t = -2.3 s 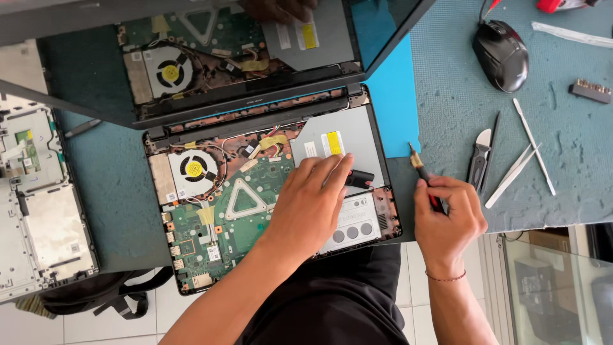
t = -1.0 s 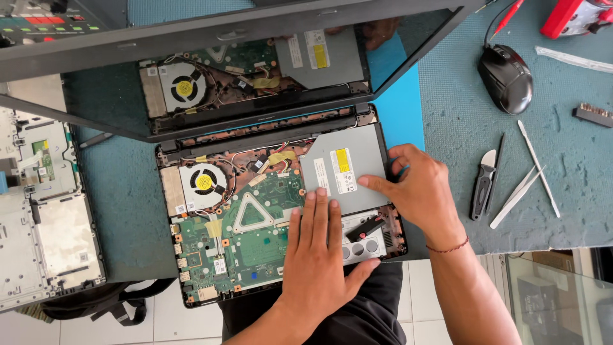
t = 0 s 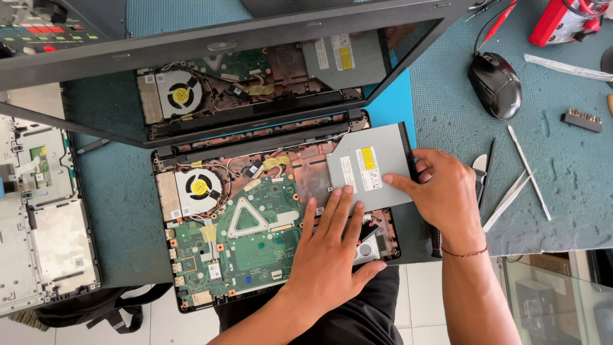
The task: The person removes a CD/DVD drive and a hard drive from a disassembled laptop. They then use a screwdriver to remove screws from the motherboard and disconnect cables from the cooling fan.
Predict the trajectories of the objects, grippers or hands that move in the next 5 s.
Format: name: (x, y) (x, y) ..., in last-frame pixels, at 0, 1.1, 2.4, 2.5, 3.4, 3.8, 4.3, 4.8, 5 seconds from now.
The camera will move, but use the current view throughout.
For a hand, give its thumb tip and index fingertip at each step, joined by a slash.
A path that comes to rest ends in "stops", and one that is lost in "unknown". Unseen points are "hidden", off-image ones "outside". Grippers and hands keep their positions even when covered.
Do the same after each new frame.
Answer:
silver CD/DVD drive with yellow label: (372, 169) (397, 162) (424, 155) (424, 154) (327, 194) (327, 195) (324, 198) (328, 204) (330, 204)
left hand: (386, 263)/(361, 203) (397, 239)/(369, 188) (394, 236)/(379, 191) (382, 224)/(364, 175) (288, 238)/(275, 216) (289, 239)/(275, 221) (295, 247)/(279, 238) (300, 253)/(286, 244) (302, 256)/(287, 246)
right hand: (386, 178)/(413, 156) (416, 170)/(431, 156) (449, 152)/(455, 134) (452, 153)/(457, 136) (399, 202)/(391, 170) (390, 197)/(387, 165) (390, 191)/(386, 161) (395, 191)/(392, 168) (396, 188)/(392, 166)

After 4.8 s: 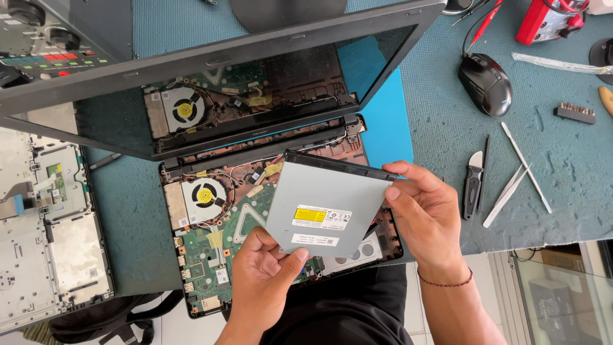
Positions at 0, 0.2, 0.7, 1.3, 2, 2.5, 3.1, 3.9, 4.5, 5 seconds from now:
silver CD/DVD drive with yellow label: (327, 204) (328, 205) (325, 216) (321, 254) (311, 256) (333, 240) (353, 221) (427, 125) (423, 117) (417, 121)
left hand: (304, 254)/(289, 246) (305, 257)/(291, 248) (318, 261)/(302, 221) (271, 231)/(279, 227) (267, 224)/(276, 219) (269, 230)/(270, 207) (313, 244)/(311, 212) (378, 242)/(377, 236) (389, 242)/(386, 221) (290, 254)/(290, 227)
right hand: (391, 190)/(387, 168) (392, 186)/(387, 166) (374, 223)/(390, 168) (358, 276)/(371, 236) (338, 308)/(348, 264) (377, 236)/(393, 186) (405, 214)/(395, 188) (470, 125)/(476, 118) (440, 119)/(473, 110) (405, 150)/(468, 111)

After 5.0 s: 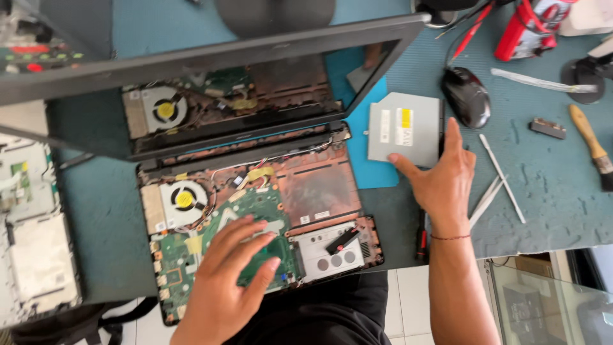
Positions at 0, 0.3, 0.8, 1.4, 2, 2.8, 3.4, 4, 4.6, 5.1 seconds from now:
small black laptop speaker: (342, 241) (342, 241) (336, 238) (370, 214) (370, 217) (368, 224) stops
left hand: (275, 259)/(276, 232) (200, 260)/(195, 242) (193, 258)/(186, 243) (310, 267)/(305, 236) (312, 283)/(310, 233) (305, 278)/(297, 237) (306, 279)/(293, 239) (309, 280)/(299, 242) stops
right hand: (393, 158)/(455, 122) (394, 181)/(406, 161) (347, 242)/(342, 235) (377, 223)/(373, 204) (376, 219)/(375, 190) (340, 262)/(366, 247) (340, 260)/(367, 254) (346, 258)/(368, 251) stops

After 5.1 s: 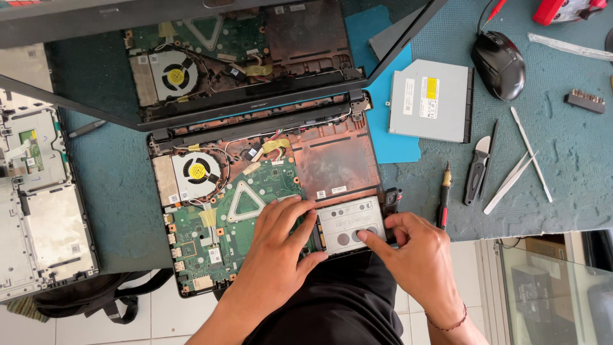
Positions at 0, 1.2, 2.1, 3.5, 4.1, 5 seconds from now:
hard drive in silver caddy: (351, 225) (395, 192) (367, 236) (413, 147) stops
left hand: (326, 257)/(316, 215) (333, 247)/(318, 192) (365, 271)/(350, 193) (323, 240)/(315, 235) (352, 247)/(341, 236) (209, 268)/(178, 224)
right hand: (363, 236)/(388, 231) (408, 212)/(427, 172) (368, 273)/(372, 205) (394, 164)/(426, 149) (391, 164)/(430, 153) (304, 210)/(309, 188)

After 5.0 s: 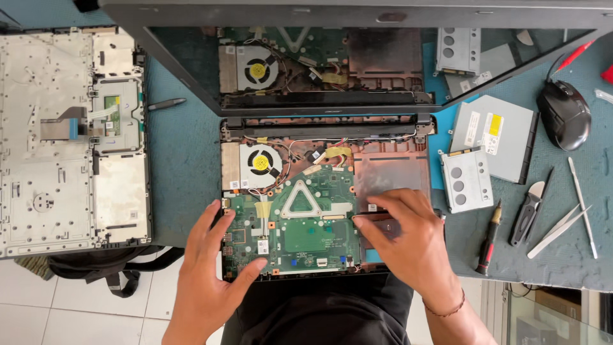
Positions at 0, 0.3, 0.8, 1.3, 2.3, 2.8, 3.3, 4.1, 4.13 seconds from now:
left hand: (260, 260)/(235, 211) (268, 280)/(236, 210) (278, 287)/(242, 209) (264, 260)/(236, 201) (222, 149)/(219, 136) (203, 152)/(220, 135) (184, 150)/(221, 134) (186, 152)/(228, 139) (186, 152)/(228, 139)
right hand: (360, 220)/(368, 200) (355, 228)/(363, 199) stops

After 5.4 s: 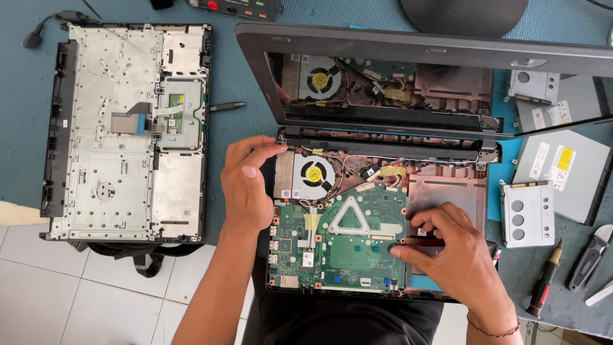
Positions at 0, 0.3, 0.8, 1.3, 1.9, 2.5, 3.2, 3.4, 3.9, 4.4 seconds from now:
left hand: (245, 170)/(284, 148) (248, 169)/(285, 150) (251, 170)/(288, 150) (251, 171)/(279, 142) (266, 169)/(285, 143) (263, 144)/(268, 124) (270, 126)/(282, 110) (276, 126)/(283, 106) (276, 161)/(284, 170) (294, 233)/(300, 232)
right hand: (397, 251)/(414, 230) (398, 251)/(414, 233) (398, 249)/(413, 233) (398, 250)/(413, 232) (398, 250)/(413, 232) (420, 250)/(440, 218) (493, 167)/(544, 129) (502, 173)/(553, 136) (518, 233)/(524, 225) (434, 253)/(438, 237)

